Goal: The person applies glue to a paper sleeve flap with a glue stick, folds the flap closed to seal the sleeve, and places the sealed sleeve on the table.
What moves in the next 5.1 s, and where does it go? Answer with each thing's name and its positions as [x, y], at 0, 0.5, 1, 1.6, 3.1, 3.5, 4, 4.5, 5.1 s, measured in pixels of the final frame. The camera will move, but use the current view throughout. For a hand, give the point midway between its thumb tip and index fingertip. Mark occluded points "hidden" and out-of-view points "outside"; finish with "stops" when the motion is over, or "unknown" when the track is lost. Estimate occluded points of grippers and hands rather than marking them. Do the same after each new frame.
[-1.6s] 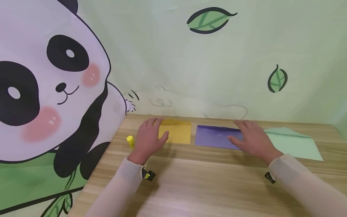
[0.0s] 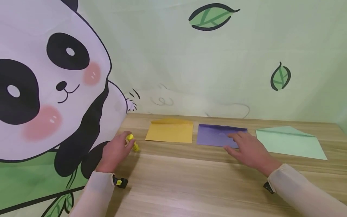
yellow glue stick: [134, 145] [139, 142] [150, 139] [177, 147] [208, 174] [209, 178] [211, 179] [210, 181] [211, 183]
yellow glue stick cap: [131, 137] [133, 138] [142, 139] [164, 145] [194, 172] hidden hidden hidden hidden
left hand: [133, 135] [136, 136] [146, 137] [167, 145] [196, 167] [194, 173] [194, 175] [193, 178] [192, 180]
right hand: [220, 139] [221, 142] [219, 143] [209, 147] [200, 170] [202, 176] [204, 178] [204, 181] [206, 183]

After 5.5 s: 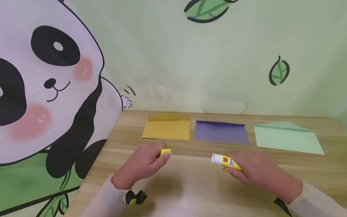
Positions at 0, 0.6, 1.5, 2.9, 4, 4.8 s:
yellow glue stick: [228, 162] [234, 161] [235, 164] [226, 154] [212, 146] [213, 155]
yellow glue stick cap: [165, 153] [141, 149] [135, 155] stops
left hand: [165, 154] [141, 148] [135, 154] [190, 149] [201, 142] [203, 152]
right hand: [223, 164] [227, 162] [226, 162] [216, 152] [216, 145] [219, 152]

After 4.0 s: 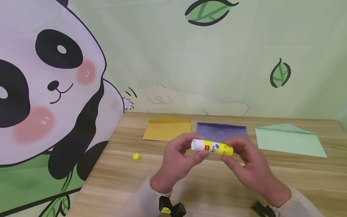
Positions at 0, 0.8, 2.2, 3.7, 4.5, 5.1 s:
yellow glue stick: [213, 148] [214, 157] [215, 160] [220, 163] [216, 166] [219, 169]
left hand: [202, 143] [204, 154] [206, 156] [210, 159] [207, 161] [207, 161]
right hand: [217, 147] [220, 154] [223, 151] [226, 157] [217, 166] [214, 168]

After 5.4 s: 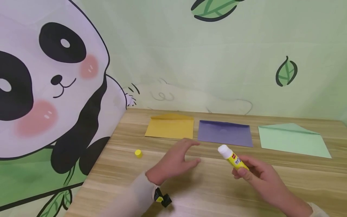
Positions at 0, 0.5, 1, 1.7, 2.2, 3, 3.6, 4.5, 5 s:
yellow glue stick: [234, 160] [244, 156] [244, 157] [249, 155] [253, 156] [253, 157] [251, 156] stops
yellow paper envelope: [170, 127] [170, 127] [171, 126] [169, 132] [170, 137] [171, 148] [179, 156] [206, 160] [218, 162]
left hand: [196, 147] [172, 132] [169, 135] [167, 140] [168, 146] [168, 159] [174, 166] [198, 171] [209, 172]
right hand: [228, 160] [238, 157] [239, 158] [244, 157] [248, 157] [247, 157] [246, 157] stops

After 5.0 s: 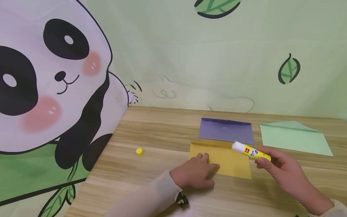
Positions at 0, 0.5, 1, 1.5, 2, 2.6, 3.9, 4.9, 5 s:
yellow glue stick: [252, 153] [252, 152] [254, 152] [252, 152] [250, 152] [241, 150] [203, 144] [224, 147] [229, 147]
yellow paper envelope: [220, 159] [226, 161] [226, 161] [230, 169] [230, 167] [231, 165] stops
left hand: [211, 169] [213, 172] [196, 158] [198, 162] [200, 157] stops
right hand: [247, 152] [248, 151] [250, 151] [249, 150] [247, 150] [234, 145] [195, 140] [216, 142] [220, 143]

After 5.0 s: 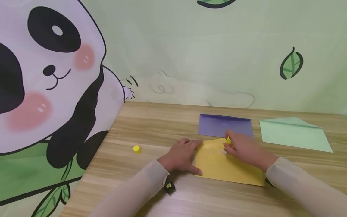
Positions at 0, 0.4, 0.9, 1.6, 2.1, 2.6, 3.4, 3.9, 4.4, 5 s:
yellow glue stick: [228, 144] [243, 146] [257, 148] [237, 146] [212, 143] [204, 143] [252, 147] [261, 147] [256, 148] [224, 145]
right hand: [219, 140] [235, 141] [247, 142] [228, 140] [205, 138] [200, 139] [243, 142] [251, 141] [246, 142] [216, 140]

